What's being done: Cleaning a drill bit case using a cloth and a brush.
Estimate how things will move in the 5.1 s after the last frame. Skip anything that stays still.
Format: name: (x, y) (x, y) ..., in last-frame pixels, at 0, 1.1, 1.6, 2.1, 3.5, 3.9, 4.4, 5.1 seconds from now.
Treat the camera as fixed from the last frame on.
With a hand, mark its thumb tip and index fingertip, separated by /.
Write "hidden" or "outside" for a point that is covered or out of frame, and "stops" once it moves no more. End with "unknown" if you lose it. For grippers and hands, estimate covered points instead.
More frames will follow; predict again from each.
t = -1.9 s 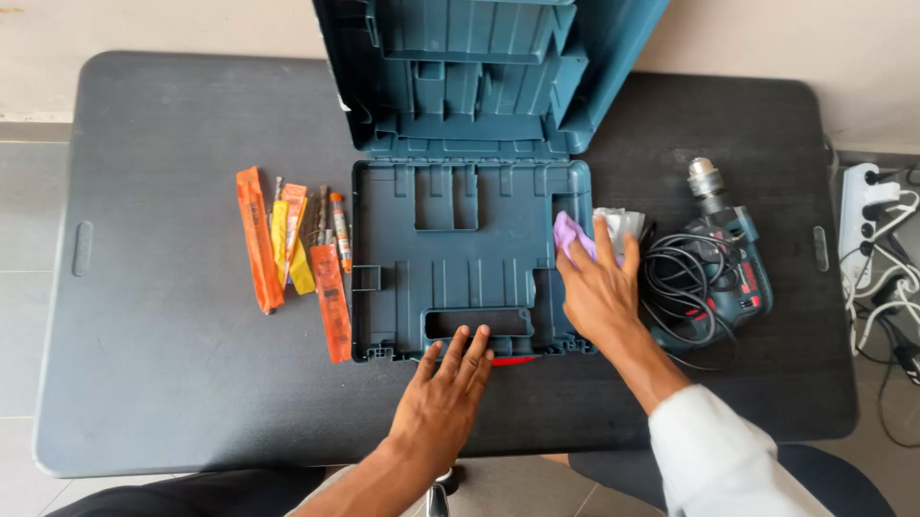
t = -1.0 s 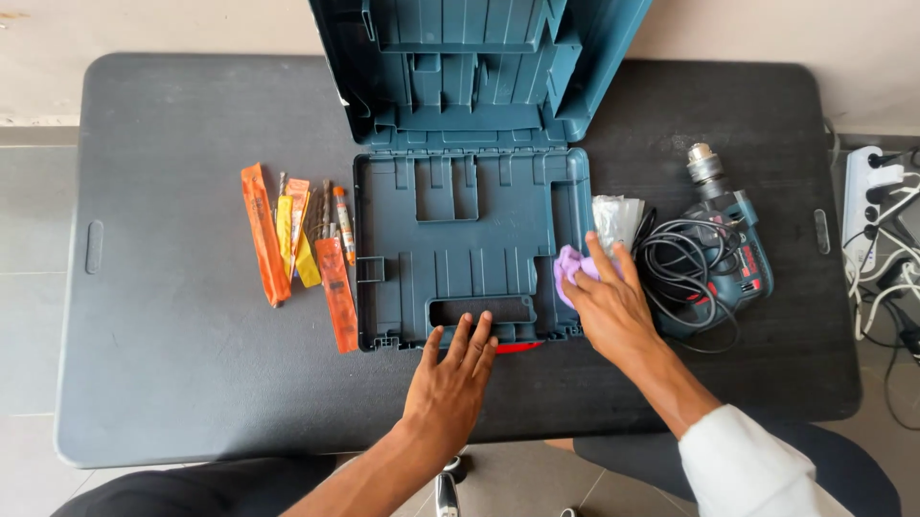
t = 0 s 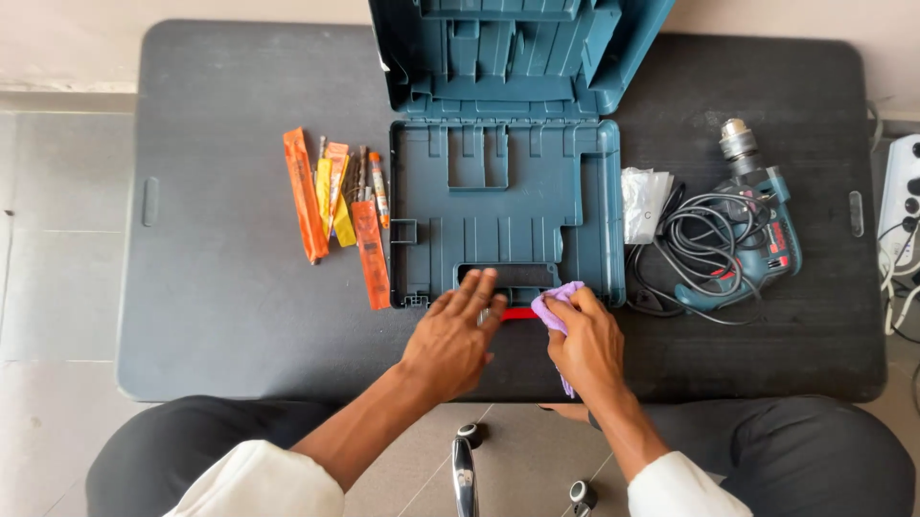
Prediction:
purple cloth: (556, 306) (537, 301) (529, 316) (505, 315) (542, 343) (533, 329) (530, 318) (522, 194)
left hand: (488, 352)/(499, 292) (454, 407)/(458, 317) (449, 414)/(455, 316) (447, 409)/(455, 312) (447, 422)/(439, 368) (450, 420)/(437, 365) (452, 416)/(437, 366) (473, 384)/(478, 296)
right hand: (554, 324)/(545, 295) (532, 320)/(534, 283) (528, 330)/(528, 303) (501, 337)/(502, 297) (555, 323)/(572, 289) (541, 326)/(554, 303) (536, 314)/(557, 309) (510, 228)/(515, 206)

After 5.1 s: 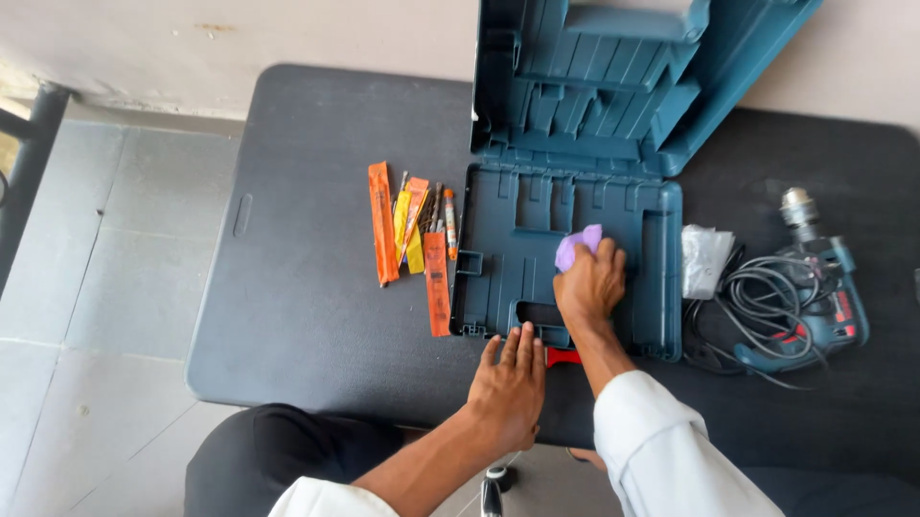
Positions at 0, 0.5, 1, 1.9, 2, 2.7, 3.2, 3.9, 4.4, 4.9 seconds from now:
purple cloth: (576, 247) (515, 243) (524, 193) (489, 279) (483, 293) (608, 226) (592, 301) (636, 321) (603, 249) (542, 302)
left hand: (525, 428)/(535, 341) (510, 434)/(529, 354) (514, 417)/(530, 343) (522, 404)/(525, 356) (521, 410)/(523, 360) (512, 419)/(523, 363) (515, 418)/(527, 368) (513, 430)/(524, 358) stops
right hand: (563, 278)/(569, 258) (508, 257)/(521, 244) (525, 218)/(522, 198) (506, 302)/(489, 291) (505, 313)/(489, 306) (612, 254)/(605, 227) (604, 301)/(582, 289) (641, 346)/(618, 326) (612, 273)/(603, 243) (560, 308)/(544, 290)

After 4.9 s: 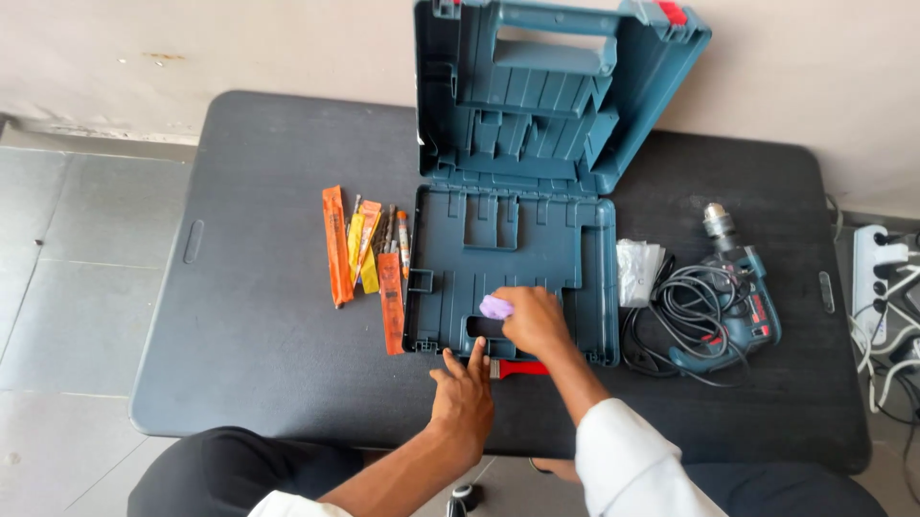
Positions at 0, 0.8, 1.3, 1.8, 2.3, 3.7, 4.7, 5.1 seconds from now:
purple cloth: (496, 306) (560, 197) (519, 181) (482, 177) (429, 184) (519, 257) (581, 280) (564, 249)
left hand: (471, 426)/(482, 362) (472, 424)/(482, 359) (481, 406)/(485, 358) (481, 404)/(483, 358) (483, 411)/(484, 361) (462, 423)/(478, 351) (461, 431)/(479, 354) (455, 436)/(478, 356)
right hand: (513, 311)/(498, 295) (576, 192)/(584, 179) (499, 214)/(503, 192) (487, 208)/(475, 188) (439, 206)/(428, 188) (534, 276)/(518, 252) (595, 288)/(581, 274) (560, 266)/(572, 234)

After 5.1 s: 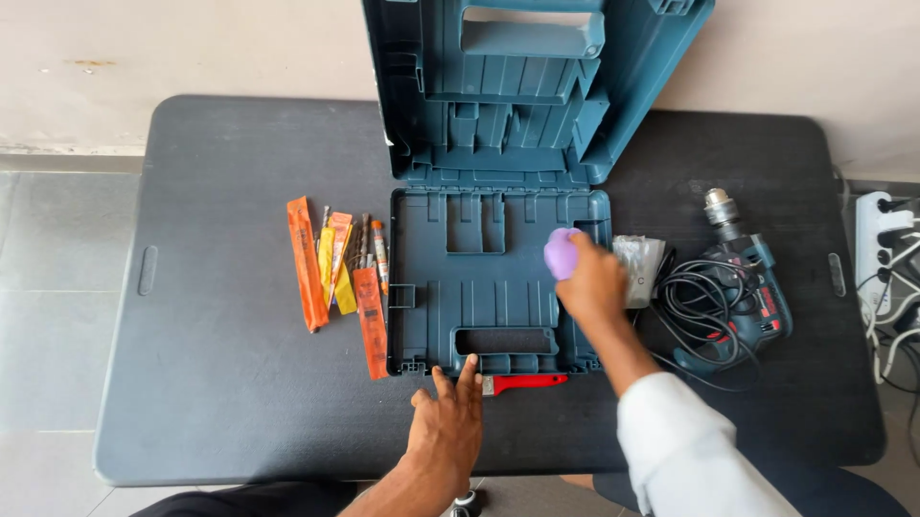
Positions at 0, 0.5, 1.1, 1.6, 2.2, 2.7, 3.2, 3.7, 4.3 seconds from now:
purple cloth: (562, 253) (586, 201) (562, 211) (569, 210) (484, 203) (414, 208) (451, 164) (529, 185) (455, 209)
left hand: (451, 473)/(473, 378) (462, 442)/(476, 372) (474, 430)/(477, 377) (466, 439)/(476, 379) (469, 466)/(477, 377) (485, 438)/(481, 383) (485, 459)/(487, 385) (477, 467)/(478, 384) (476, 461)/(481, 384)
right hand: (558, 272)/(570, 236) (581, 221)/(602, 205) (559, 231)/(560, 208) (578, 228)/(577, 198) (489, 212)/(493, 192) (436, 201)/(425, 187) (455, 173)/(450, 149) (524, 194)/(539, 169) (476, 198)/(465, 187)

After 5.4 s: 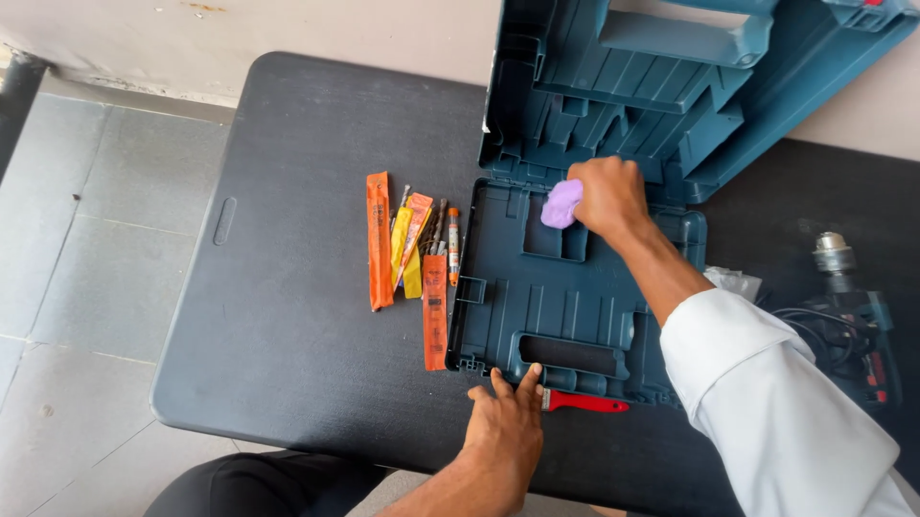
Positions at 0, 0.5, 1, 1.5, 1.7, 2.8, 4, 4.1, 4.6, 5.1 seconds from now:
purple cloth: (562, 204) (703, 203) (630, 188) (562, 196) (612, 161) (524, 219) (488, 225) (487, 239) (494, 315) (502, 283)
left hand: (509, 492)/(534, 391) (510, 496)/(531, 393) (510, 503)/(534, 392) (512, 495)/(536, 392) (512, 493)/(536, 391) (518, 475)/(541, 386) (511, 474)/(535, 392) (521, 458)/(535, 386) (522, 454)/(535, 388) (514, 481)/(537, 397)
right hand: (589, 199)/(574, 176) (690, 206)/(713, 196) (635, 205)/(642, 183) (585, 205)/(585, 186) (595, 174)/(604, 170) (543, 225)/(537, 202) (513, 229)/(508, 212) (510, 246)/(504, 226) (519, 336)/(519, 322) (513, 297)/(506, 288)

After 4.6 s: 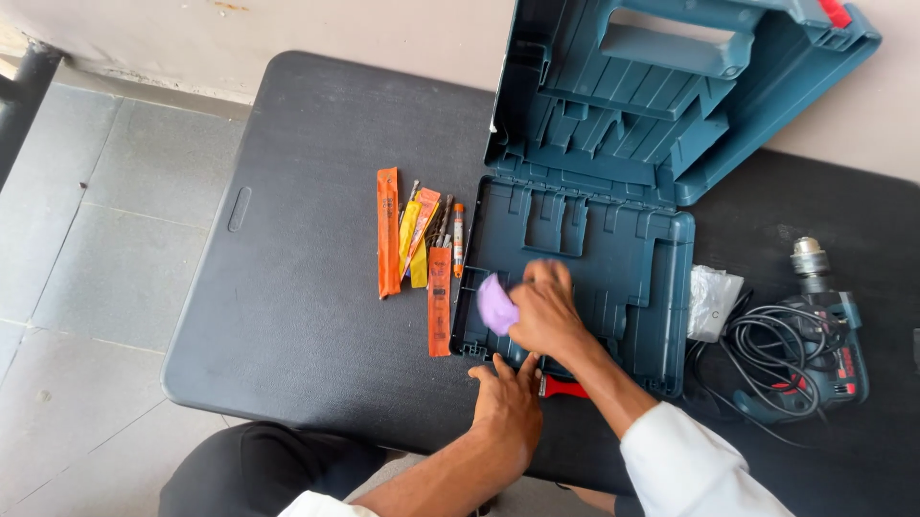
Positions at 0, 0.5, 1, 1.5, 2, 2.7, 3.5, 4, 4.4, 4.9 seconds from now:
purple cloth: (496, 304) (505, 274) (488, 321) (578, 278) (574, 325) (573, 350) (557, 315) (594, 300) (661, 299) (623, 383)
left hand: (520, 435)/(533, 374) (512, 459)/(535, 382) (525, 455)/(530, 406) (518, 458)/(535, 387) (525, 445)/(536, 382) (522, 446)/(534, 380) (522, 443)/(527, 392) (516, 452)/(535, 378) stops
right hand: (519, 325)/(519, 312) (515, 287)/(509, 278) (497, 344)/(499, 337) (584, 284)/(576, 251) (574, 314)/(550, 300) (548, 329)/(548, 329) (508, 352)/(511, 342) (597, 302)/(574, 282) (622, 325)/(614, 325) (594, 336)/(595, 341)

